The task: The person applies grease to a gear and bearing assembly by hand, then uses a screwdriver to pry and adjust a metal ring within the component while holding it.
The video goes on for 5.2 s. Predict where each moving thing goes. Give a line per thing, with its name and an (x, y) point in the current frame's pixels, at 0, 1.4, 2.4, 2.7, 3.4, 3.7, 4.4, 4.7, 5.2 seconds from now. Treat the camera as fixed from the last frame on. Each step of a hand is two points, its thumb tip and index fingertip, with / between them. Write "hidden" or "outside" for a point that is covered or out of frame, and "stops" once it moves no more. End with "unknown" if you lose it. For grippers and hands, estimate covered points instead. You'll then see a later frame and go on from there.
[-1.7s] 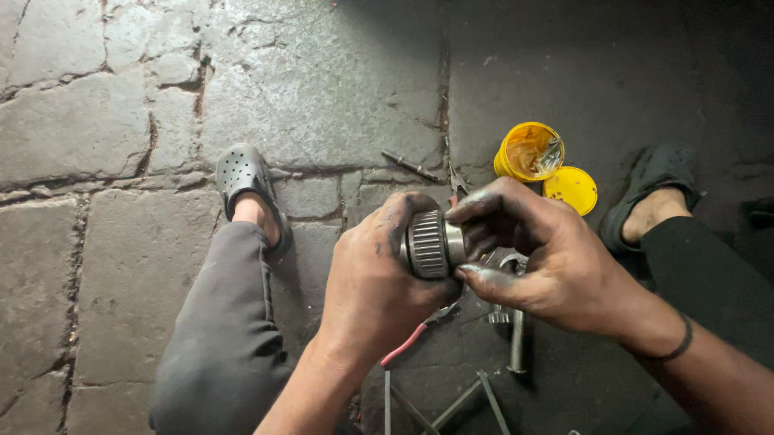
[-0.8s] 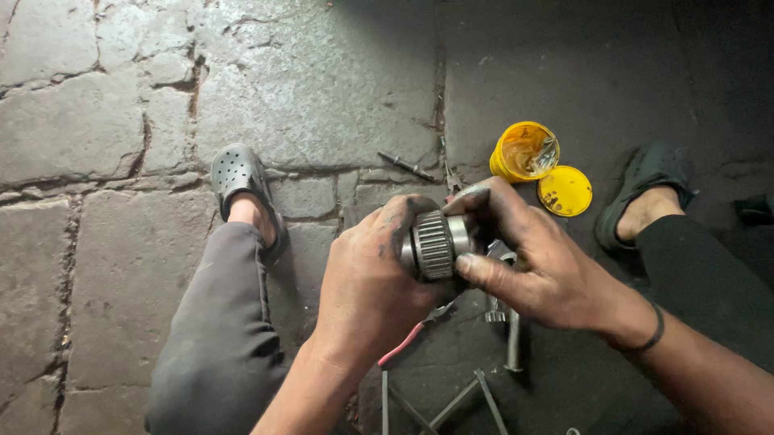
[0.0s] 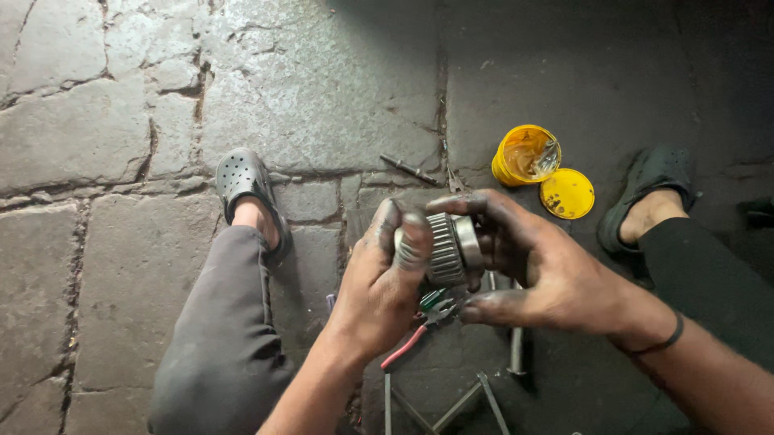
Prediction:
metal gear and bearing assembly: (444, 248) (441, 281) (440, 265) (444, 261) (435, 262) (438, 265) (442, 242) (440, 238) (444, 232)
left hand: (427, 219)/(442, 225) (369, 198)/(480, 238) (375, 201)/(476, 224) (382, 200)/(472, 226) (390, 194)/(477, 244) (393, 196)/(478, 245) (400, 208)/(472, 251) (398, 215)/(473, 258) (392, 209)/(457, 262)
right hand: (469, 311)/(438, 211) (428, 330)/(451, 235) (437, 319)/(442, 220) (434, 312)/(451, 221) (427, 317)/(445, 217) (434, 314)/(437, 222) (446, 296)/(430, 208) (446, 278)/(432, 217) (451, 259)/(436, 223)

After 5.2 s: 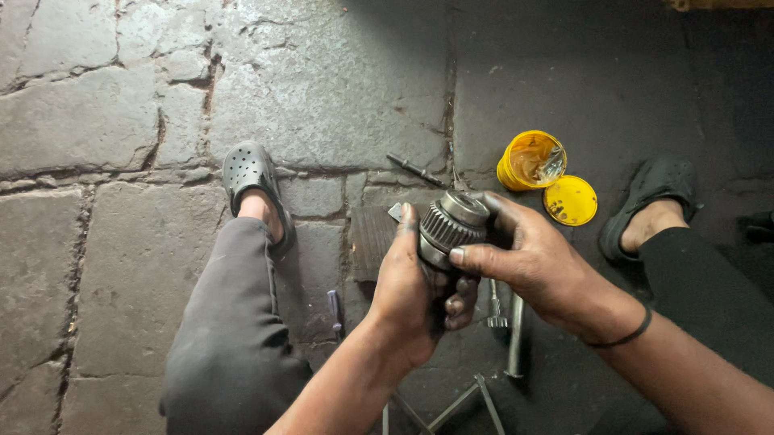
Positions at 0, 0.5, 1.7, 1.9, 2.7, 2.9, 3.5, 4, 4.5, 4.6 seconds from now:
metal gear and bearing assembly: (452, 230) (462, 227) (477, 229) (472, 230) (451, 238) (452, 242) (457, 247) (461, 244) stops
left hand: (402, 206)/(464, 258) (419, 201)/(467, 236) (466, 225)/(469, 203) (442, 209)/(469, 197) (407, 202)/(484, 270) (408, 206)/(480, 281) (426, 206)/(490, 271) (430, 210)/(492, 280) (437, 214)/(492, 279) (438, 213)/(493, 278)
right hand: (459, 256)/(444, 221) (482, 257)/(449, 206) (510, 273)/(449, 192) (498, 270)/(449, 193) (507, 243)/(448, 194) (500, 254)/(444, 202) (472, 283)/(443, 205) (483, 277)/(451, 205) (477, 276)/(461, 209) (478, 278)/(465, 210)

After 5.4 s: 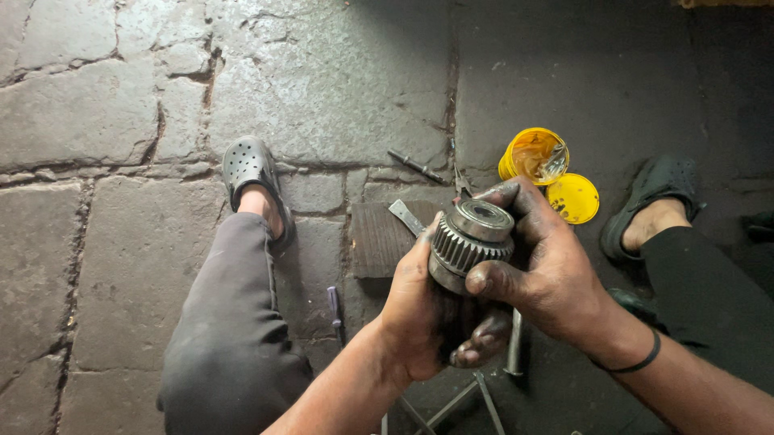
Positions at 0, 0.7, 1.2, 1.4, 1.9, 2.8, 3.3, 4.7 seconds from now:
metal gear and bearing assembly: (470, 245) (466, 246) (443, 234) (433, 229) (411, 226) (402, 213) (406, 209) (393, 226)
green-handled screwdriver with yellow shaft: hidden hidden (475, 264) (471, 276) (470, 272) (613, 274) (573, 287) (488, 288)
left hand: (434, 210)/(506, 268) (425, 199)/(489, 249) (415, 196)/(456, 223) (402, 195)/(445, 219) (385, 186)/(428, 205) (361, 176)/(431, 208) (362, 174)/(430, 203) (378, 192)/(392, 190)
right hand: (475, 278)/(478, 214) (465, 306)/(472, 208) (499, 183)/(483, 184) (487, 264)/(491, 254) (478, 279)/(475, 270) (662, 258)/(610, 239) (609, 269)/(582, 268) (484, 287)/(472, 277)

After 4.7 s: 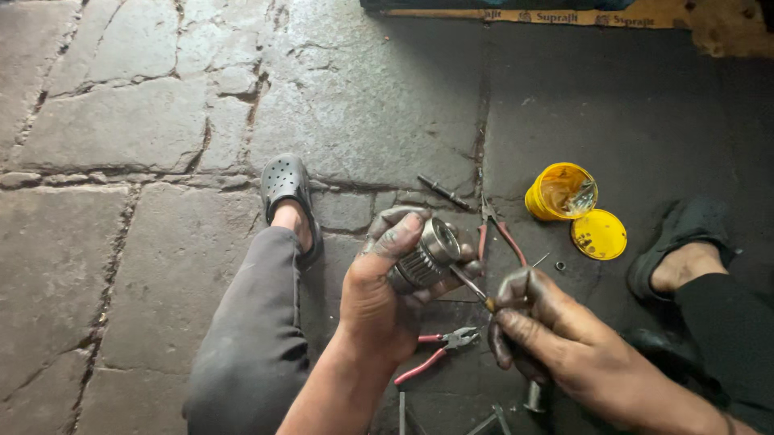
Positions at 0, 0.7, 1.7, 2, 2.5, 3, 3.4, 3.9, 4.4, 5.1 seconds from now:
metal gear and bearing assembly: (423, 255) (435, 256) (423, 253) (426, 254) (428, 255) (433, 258) (429, 256) (434, 266) (495, 364) outside
green-handled screwdriver with yellow shaft: (514, 324) (517, 316) (506, 334) (503, 334) (507, 343) (509, 342) (508, 343) (545, 426) outside hidden
left hand: (412, 221)/(424, 218) (424, 219)/(440, 235) (391, 214)/(417, 209) (391, 218)/(427, 223) (408, 236)/(410, 198) (419, 247)/(409, 210) (411, 237)/(408, 202) (398, 225)/(421, 220) (515, 328)/(498, 304) (439, 399)/(454, 386)
right hand: (508, 320)/(495, 309) (490, 302)/(481, 303) (486, 305)/(466, 316) (489, 307)/(467, 324) (492, 306)/(466, 323) (494, 306)/(468, 323) (491, 305)/(470, 323) (499, 327)/(471, 340) (555, 429)/outside outside

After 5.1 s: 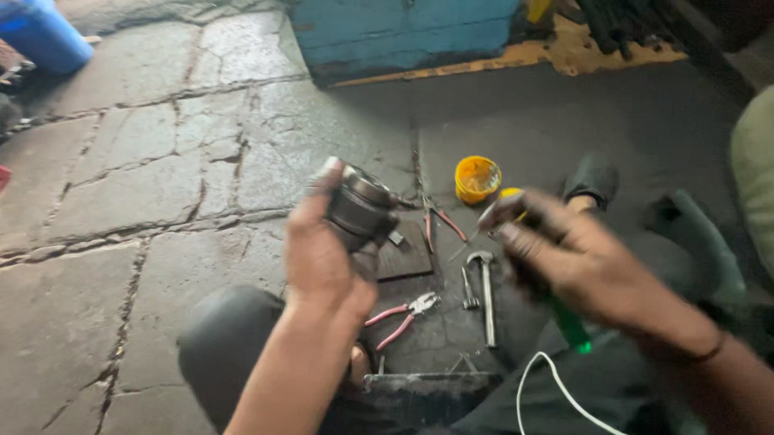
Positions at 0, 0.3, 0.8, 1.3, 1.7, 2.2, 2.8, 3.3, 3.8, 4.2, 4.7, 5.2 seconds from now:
metal gear and bearing assembly: (359, 208) (347, 215) (334, 189) (357, 180) (339, 183) (332, 183) (353, 192) (351, 183) (343, 179) (337, 178) stops
green-handled screwdriver with yellow shaft: (538, 275) (569, 194) (472, 192) (454, 215) (455, 225) (469, 239) (483, 229) (473, 246) (454, 265) (450, 258) (470, 225) (485, 225)
left hand: (333, 166)/(347, 179) (328, 181)/(340, 190) (301, 156)/(355, 184) (334, 159)/(364, 171) (312, 165)/(342, 167) (311, 161)/(343, 172) (381, 207)/(363, 183) (375, 181)/(355, 168) (359, 177)/(341, 169) (357, 175)/(342, 169) (362, 182)/(342, 166) (364, 184)/(347, 159)
right hand: (513, 235)/(488, 232) (567, 176)/(548, 173) (456, 166)/(433, 163) (460, 230)/(455, 225) (468, 243)/(456, 228) (489, 255)/(470, 243) (497, 237)/(476, 228) (489, 262)/(476, 252) (475, 289)/(462, 263) (465, 280)/(446, 252) (487, 235)/(463, 224) (510, 236)/(480, 219)

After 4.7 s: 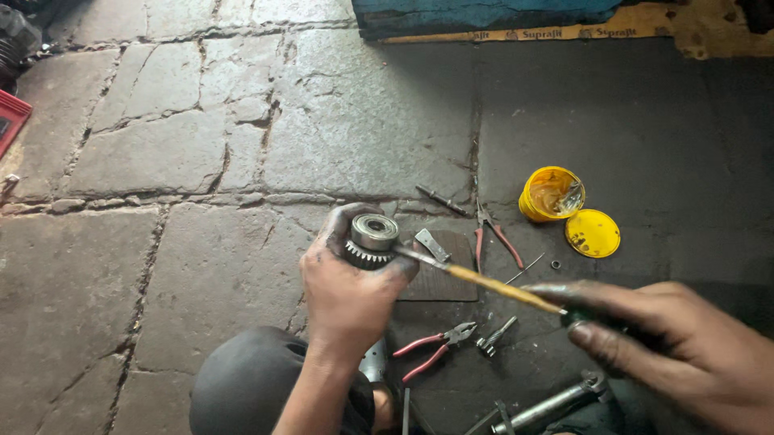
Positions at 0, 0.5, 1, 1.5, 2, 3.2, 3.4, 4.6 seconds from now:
metal gear and bearing assembly: (371, 242) (377, 250) (377, 265) (373, 269) (369, 267) (408, 263) (420, 264) (426, 276)
green-handled screwdriver with yellow shaft: (550, 308) (570, 309) (534, 331) (509, 343) (570, 304) (540, 212) (547, 216) (461, 253)
left hand: (414, 252)/(388, 224) (417, 266)/(397, 220) (351, 215)/(370, 254) (358, 225)/(374, 238) (307, 217)/(375, 224) (422, 240)/(419, 245) (443, 255)/(429, 250) (428, 280)/(423, 249)
right hand: (575, 335)/(538, 300) (606, 339)/(563, 297) (566, 373)/(533, 319) (540, 387)/(524, 339) (612, 330)/(568, 292) (580, 249)/(570, 213) (574, 241)/(559, 216) (459, 254)/(471, 242)

